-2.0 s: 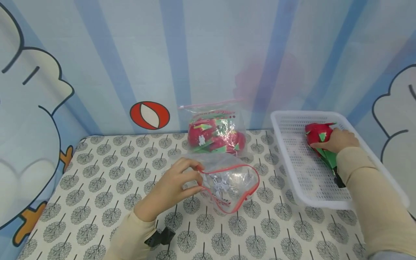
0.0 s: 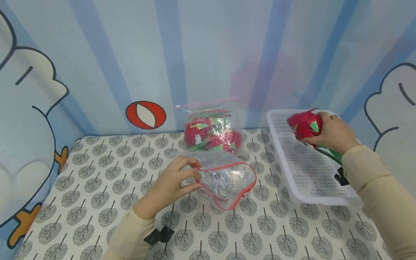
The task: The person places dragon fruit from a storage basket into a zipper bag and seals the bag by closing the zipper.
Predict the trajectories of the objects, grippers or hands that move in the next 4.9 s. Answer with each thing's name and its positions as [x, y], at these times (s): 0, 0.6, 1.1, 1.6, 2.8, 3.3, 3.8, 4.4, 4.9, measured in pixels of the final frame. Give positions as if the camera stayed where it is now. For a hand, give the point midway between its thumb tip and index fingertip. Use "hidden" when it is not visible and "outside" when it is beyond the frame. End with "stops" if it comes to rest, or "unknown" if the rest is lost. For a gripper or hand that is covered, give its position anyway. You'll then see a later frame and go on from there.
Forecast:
red dragon fruit with green leaves: [309, 129] [303, 130] [297, 134] [291, 142] [274, 166] [254, 178] [241, 176] [234, 173] [229, 172]
clear Toy Story bag with red zipper: [224, 183] [224, 183] [226, 182] [226, 180] [228, 174] [222, 173] stops
left hand: [200, 180] [201, 180] [201, 178] [204, 177] [211, 172] [213, 172] [215, 173] stops
right hand: [302, 130] [297, 130] [291, 133] [284, 141] [271, 163] [253, 173] [240, 170] [232, 167] [223, 167]

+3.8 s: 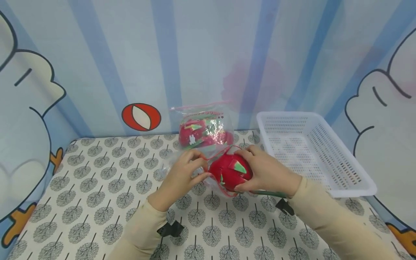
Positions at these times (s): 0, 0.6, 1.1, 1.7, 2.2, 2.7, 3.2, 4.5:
red dragon fruit with green leaves: [233, 172] [226, 170] [221, 169] [218, 171] [216, 173] stops
left hand: [209, 169] [209, 171] [208, 171] [207, 171] [207, 171] [203, 166] [200, 164] [197, 163]
right hand: [232, 167] [224, 164] [216, 165] [207, 164] [208, 161] [209, 162] [222, 160] [244, 165]

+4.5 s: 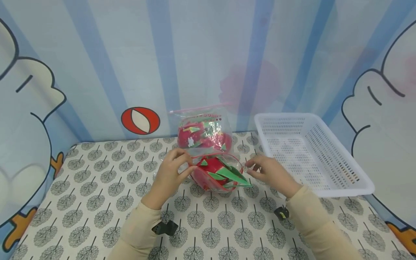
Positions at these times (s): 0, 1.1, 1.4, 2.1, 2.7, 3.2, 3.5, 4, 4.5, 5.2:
red dragon fruit with green leaves: [213, 173] [213, 173] [212, 173] [212, 176] [209, 186] [207, 188] stops
left hand: [195, 164] [191, 164] [189, 164] [181, 158] [173, 152] [167, 147] [166, 145] [164, 143] [165, 137] [194, 138]
right hand: [243, 166] [236, 176] [236, 175] [245, 161] [250, 148] [251, 140] [251, 140] [252, 142] stops

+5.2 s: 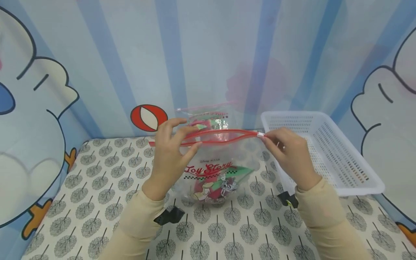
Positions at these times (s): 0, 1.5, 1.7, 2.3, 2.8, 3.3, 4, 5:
left hand: [199, 135] [247, 140] [247, 141] [234, 139] [229, 140] [224, 141] [211, 143] [189, 147]
right hand: [259, 138] [248, 141] [249, 141] [253, 140] [255, 138] [256, 138] [257, 138] [263, 136]

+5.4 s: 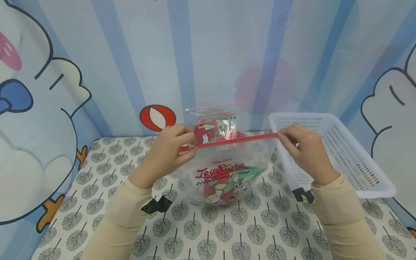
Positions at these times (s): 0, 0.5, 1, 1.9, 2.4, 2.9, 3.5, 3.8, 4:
left hand: [195, 146] [189, 146] [183, 147] [178, 148] [177, 155] [174, 163] [172, 155] [174, 148] [174, 144]

